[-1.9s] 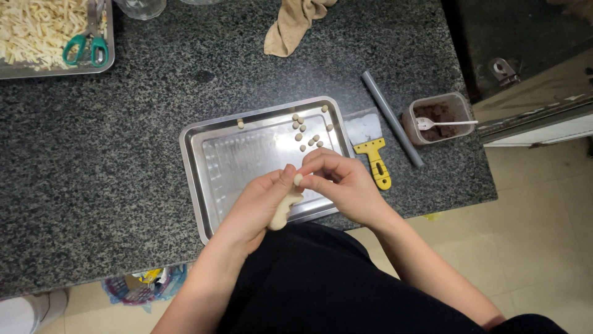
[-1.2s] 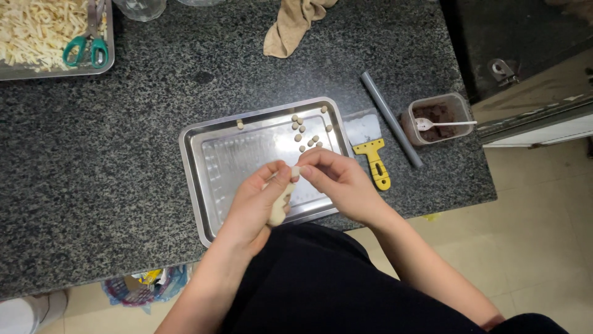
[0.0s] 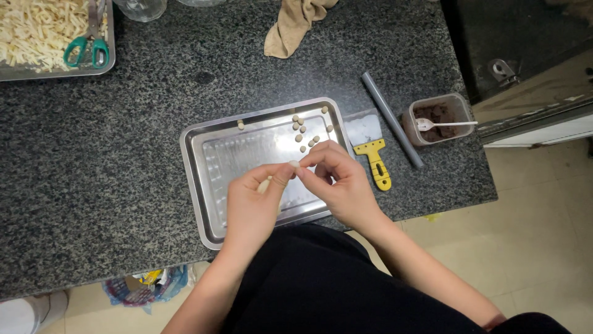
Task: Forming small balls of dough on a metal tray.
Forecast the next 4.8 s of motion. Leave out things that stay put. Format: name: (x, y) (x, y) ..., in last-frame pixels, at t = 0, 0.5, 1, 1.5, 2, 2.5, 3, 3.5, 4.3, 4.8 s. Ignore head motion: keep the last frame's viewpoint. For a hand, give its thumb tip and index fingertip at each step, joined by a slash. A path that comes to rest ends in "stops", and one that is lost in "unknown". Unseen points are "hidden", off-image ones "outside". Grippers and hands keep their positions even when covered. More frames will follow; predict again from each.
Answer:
large lump of pale dough: (264, 186) (268, 188) (272, 190) (278, 208) (271, 193) (293, 194) (291, 198) (300, 192) (269, 188) (264, 192)
small dough ball: hidden hidden hidden hidden hidden hidden hidden (336, 136) (296, 171) (293, 166)
left hand: (289, 167)/(294, 168) (292, 167)/(298, 164) (293, 177)/(303, 169) (287, 167)/(298, 175) (245, 154)/(256, 137) (292, 170)/(308, 188) (289, 169)/(310, 181) (307, 187)/(320, 186) (302, 179)/(291, 175) (283, 168)/(288, 161)
right hand: (298, 172)/(298, 166) (295, 169)/(292, 165) (298, 169)/(290, 158) (302, 169)/(300, 156) (288, 190)/(282, 175) (302, 161)/(297, 159) (295, 176)/(288, 165) (321, 138)/(319, 135) (295, 178)/(291, 164) (302, 167)/(295, 162)

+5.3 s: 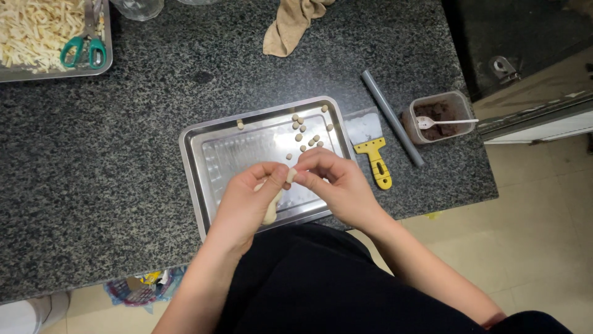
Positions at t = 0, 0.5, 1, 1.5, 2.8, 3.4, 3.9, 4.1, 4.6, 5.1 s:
large lump of pale dough: (269, 206) (262, 197) (276, 210) (264, 198) (260, 188) (270, 194) (269, 193) (270, 190) (276, 212) (273, 205)
small dough ball: (291, 174) (291, 168) (294, 175) (290, 168) (292, 167) (292, 163) (281, 162) (293, 165) (301, 170) hidden
left hand: (282, 167)/(286, 172) (288, 169)/(284, 167) (282, 165)/(285, 165) (285, 171)/(280, 165) (284, 168)/(291, 168) (285, 170)/(305, 173) (279, 167)/(296, 177) (290, 175)/(301, 168) (294, 173)/(299, 173) (274, 164)/(286, 160)
right hand: (296, 178)/(294, 172) (296, 172)/(291, 165) (294, 182)/(291, 175) (297, 176)/(293, 167) (297, 175)/(295, 171) (290, 169)/(296, 166) (304, 167)/(298, 154) (296, 170)/(289, 155) (299, 178)/(291, 162) (299, 166)/(309, 175)

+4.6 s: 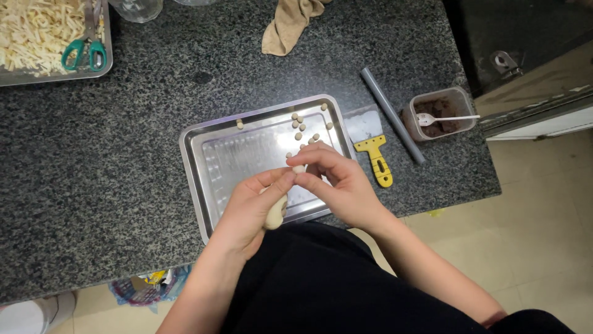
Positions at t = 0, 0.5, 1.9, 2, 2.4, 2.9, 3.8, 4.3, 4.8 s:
large lump of pale dough: (275, 212) (272, 204) (296, 183) (293, 184) (280, 185) (264, 186) (269, 203) (275, 210) (270, 205)
small dough ball: (299, 169) hidden (290, 149) stops
small dough ball: hidden hidden (302, 155) (301, 153) (312, 152) (314, 161) (286, 168) (290, 175) (289, 167)
left hand: (292, 173)/(298, 172) (272, 163)/(285, 159) (302, 182)/(302, 202) (301, 184)/(304, 200) (294, 187)/(300, 163) (285, 174)/(285, 162) (273, 161)/(285, 171) (276, 163)/(290, 183) (280, 165)/(286, 171)
right hand: (297, 177)/(289, 161) (298, 165)/(308, 174) (293, 160)/(293, 156) (293, 155)/(293, 153) (306, 155)/(318, 152) (312, 168)/(295, 144) (294, 171)/(288, 167) (292, 181)/(289, 173) (293, 171)/(283, 159)

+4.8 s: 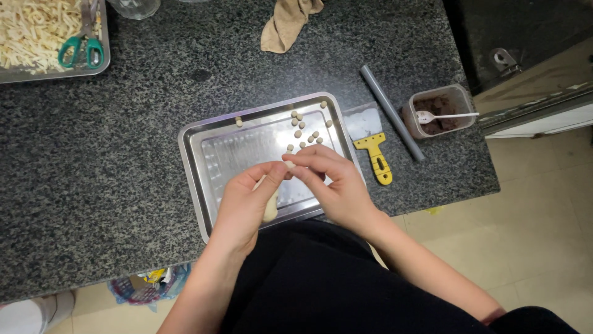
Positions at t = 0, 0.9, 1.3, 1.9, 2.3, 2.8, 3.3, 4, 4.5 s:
large lump of pale dough: (270, 204) (267, 201) (263, 193) (270, 207) (273, 205) (270, 210) (273, 207) (261, 189) (270, 193)
left hand: (280, 164)/(286, 169) (278, 163)/(280, 161) (278, 164)/(279, 157) (282, 167)/(278, 154) (278, 164)/(286, 165) (286, 167)/(288, 156) (273, 160)/(286, 167) (284, 170)/(292, 166) (295, 175)/(303, 170)
right hand: (293, 170)/(283, 157) (292, 168)/(284, 164) (295, 166)/(294, 163) (298, 172)/(286, 158) (294, 167)/(292, 162) (301, 166)/(292, 169) (297, 171)/(294, 172) (294, 172)/(295, 166) (294, 170)/(300, 162)

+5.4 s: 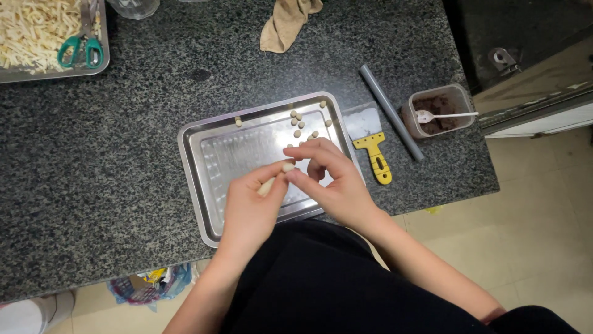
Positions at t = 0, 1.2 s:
left hand: (285, 180)/(292, 166) (257, 157)/(272, 154)

